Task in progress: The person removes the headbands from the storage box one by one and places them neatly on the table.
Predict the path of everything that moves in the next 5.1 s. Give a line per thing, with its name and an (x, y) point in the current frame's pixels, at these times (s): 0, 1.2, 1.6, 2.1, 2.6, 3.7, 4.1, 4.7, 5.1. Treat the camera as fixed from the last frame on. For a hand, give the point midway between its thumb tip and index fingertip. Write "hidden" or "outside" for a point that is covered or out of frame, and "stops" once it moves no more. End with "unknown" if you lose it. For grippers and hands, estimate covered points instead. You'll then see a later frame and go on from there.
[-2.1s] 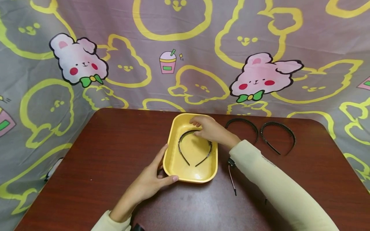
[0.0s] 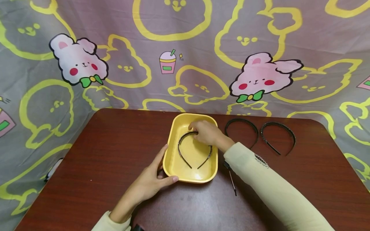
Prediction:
black toothed headband with blue beads: (195, 148) (194, 151) (192, 151) (192, 150) (192, 148) (191, 145) (192, 143) (203, 139) (215, 140)
right hand: (191, 134) (193, 136) (193, 135) (193, 134) (192, 132) (193, 127) (194, 125) (206, 121) (217, 121)

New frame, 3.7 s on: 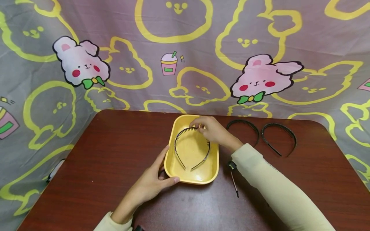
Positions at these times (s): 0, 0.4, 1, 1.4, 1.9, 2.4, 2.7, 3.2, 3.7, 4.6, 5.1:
black toothed headband with blue beads: (192, 146) (193, 143) (204, 140) (216, 141) (234, 145) (249, 149) (257, 152) (276, 160) (290, 168) (300, 177) (300, 179)
right hand: (194, 128) (195, 126) (207, 122) (218, 122) (234, 125) (248, 129) (257, 132) (273, 140) (287, 147) (294, 156) (294, 159)

